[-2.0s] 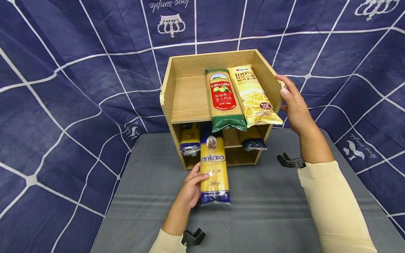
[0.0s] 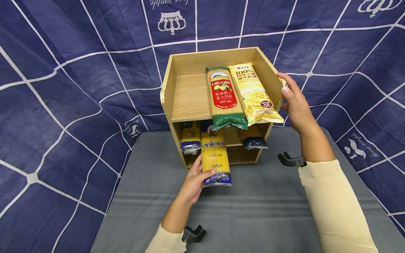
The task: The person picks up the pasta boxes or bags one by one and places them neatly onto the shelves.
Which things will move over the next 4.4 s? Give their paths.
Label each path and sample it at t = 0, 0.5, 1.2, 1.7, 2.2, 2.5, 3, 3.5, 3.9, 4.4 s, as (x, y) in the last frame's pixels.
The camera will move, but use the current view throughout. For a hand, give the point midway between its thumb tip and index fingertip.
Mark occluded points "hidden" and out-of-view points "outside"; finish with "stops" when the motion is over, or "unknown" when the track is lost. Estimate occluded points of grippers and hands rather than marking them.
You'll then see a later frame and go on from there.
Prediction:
yellow and blue Ankara spaghetti bag: (214, 145) (214, 145) (214, 138) (214, 138) (214, 138) (214, 138) (213, 135) (212, 133) (211, 131) (211, 130)
left hand: (208, 161) (206, 166) (206, 158) (208, 161) (214, 169) (217, 170) (215, 163) (213, 155) (212, 151) (211, 147)

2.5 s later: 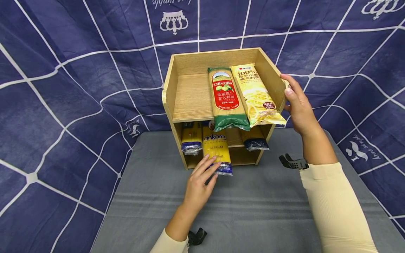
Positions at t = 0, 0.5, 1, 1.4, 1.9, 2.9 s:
yellow and blue Ankara spaghetti bag: (215, 139) (214, 136) (214, 133) (213, 132) (212, 130) hidden
left hand: (218, 171) (216, 164) (214, 156) (213, 152) (212, 148) unknown

